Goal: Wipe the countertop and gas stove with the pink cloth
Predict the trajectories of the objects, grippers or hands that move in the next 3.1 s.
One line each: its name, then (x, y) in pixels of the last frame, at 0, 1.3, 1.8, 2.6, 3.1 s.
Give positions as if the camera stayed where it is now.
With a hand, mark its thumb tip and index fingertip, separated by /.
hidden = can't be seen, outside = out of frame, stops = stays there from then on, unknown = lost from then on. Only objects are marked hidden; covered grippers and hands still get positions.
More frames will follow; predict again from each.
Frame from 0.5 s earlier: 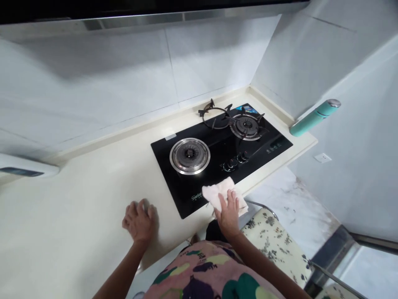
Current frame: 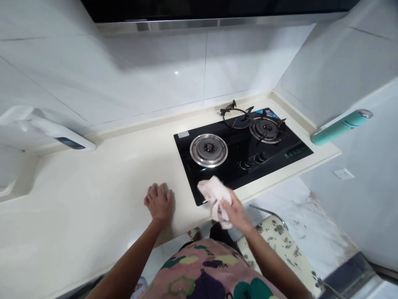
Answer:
pink cloth: (216, 199) (252, 183) (198, 195) (185, 207) (175, 150)
left hand: (168, 191)/(163, 185) (168, 194)/(165, 187) (172, 198)/(167, 188) (196, 219)/(191, 200) (180, 152)/(176, 144)
right hand: (222, 199)/(220, 188) (251, 186)/(252, 182) (191, 203)/(190, 196) (210, 181)/(209, 175) (210, 181)/(210, 176)

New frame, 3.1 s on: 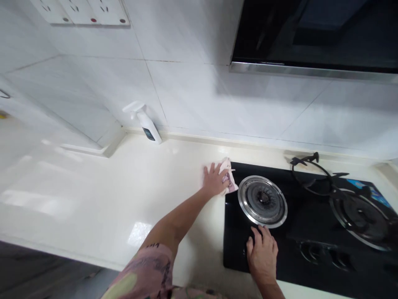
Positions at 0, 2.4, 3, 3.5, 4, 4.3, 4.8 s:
pink cloth: (224, 176) (179, 153) (203, 199) (179, 169) (138, 187) (167, 187) (188, 206)
left hand: (229, 181)/(228, 170) (185, 157)/(182, 147) (210, 211)/(211, 193) (185, 173)/(182, 161) (146, 188)/(139, 177) (177, 191)/(171, 177) (194, 217)/(193, 198)
right hand: (251, 238)/(251, 229) (244, 242)/(253, 225) stops

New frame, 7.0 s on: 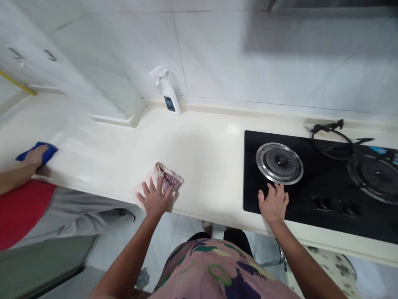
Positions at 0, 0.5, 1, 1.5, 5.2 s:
pink cloth: (164, 184) (219, 199) (215, 203) (202, 204) (325, 227)
left hand: (171, 188)/(162, 177) (227, 215)/(228, 197) (220, 223)/(225, 202) (197, 219)/(196, 195) unknown
right hand: (260, 191)/(268, 184) (261, 189)/(267, 183) (260, 188)/(265, 181) (239, 187)/(243, 178) (319, 239)/(320, 222)

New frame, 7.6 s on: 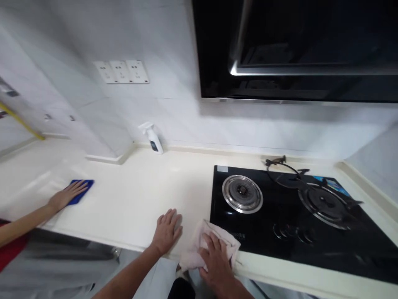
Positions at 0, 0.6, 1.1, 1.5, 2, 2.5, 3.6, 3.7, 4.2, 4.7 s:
pink cloth: (211, 247) (199, 207) (198, 198) (200, 197) (199, 200) (183, 166) (160, 200) (143, 216) (164, 250) (209, 261)
left hand: (178, 227)/(179, 217) (175, 232)/(179, 221) (163, 212)/(168, 205) unknown
right hand: (198, 273)/(197, 252) (195, 212)/(194, 202) (191, 205)/(196, 195) (192, 203)/(197, 194) (191, 204)/(197, 193) (178, 166)/(185, 160) (146, 210)/(153, 197) (125, 232)/(130, 216) (160, 270)/(150, 254) (207, 278)/(200, 259)

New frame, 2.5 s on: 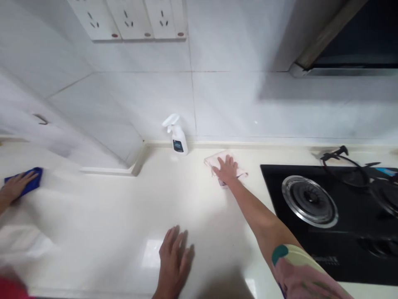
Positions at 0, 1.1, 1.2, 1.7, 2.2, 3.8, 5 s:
pink cloth: (224, 167) (213, 219) (199, 247) (240, 286) (303, 293) hidden (255, 230)
white spray bottle: (178, 136) (178, 136) (178, 136) (178, 136) (178, 136) (175, 136) (196, 222)
left hand: (183, 251)/(182, 235) (183, 273)/(177, 254) (178, 275)/(170, 255) (181, 287)/(177, 271) (181, 279)/(177, 261) (186, 145)/(173, 139) (210, 244)/(203, 219)
right hand: (214, 167)/(220, 158) (196, 234)/(196, 214) (181, 274)/(176, 246) outside/(223, 297) outside/(292, 294) unknown

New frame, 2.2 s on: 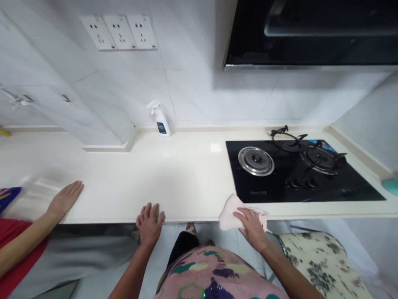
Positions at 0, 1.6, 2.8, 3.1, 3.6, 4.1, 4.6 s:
pink cloth: (241, 215) hidden (195, 163) stops
white spray bottle: (160, 120) (157, 119) (161, 160) (163, 166) (153, 159) (154, 160) (152, 156)
left hand: (159, 213)/(157, 206) (167, 129)/(157, 125) (173, 174)/(172, 167) (154, 164)/(159, 159) (144, 149)/(147, 152) (146, 150)/(143, 155) (149, 146)/(143, 154)

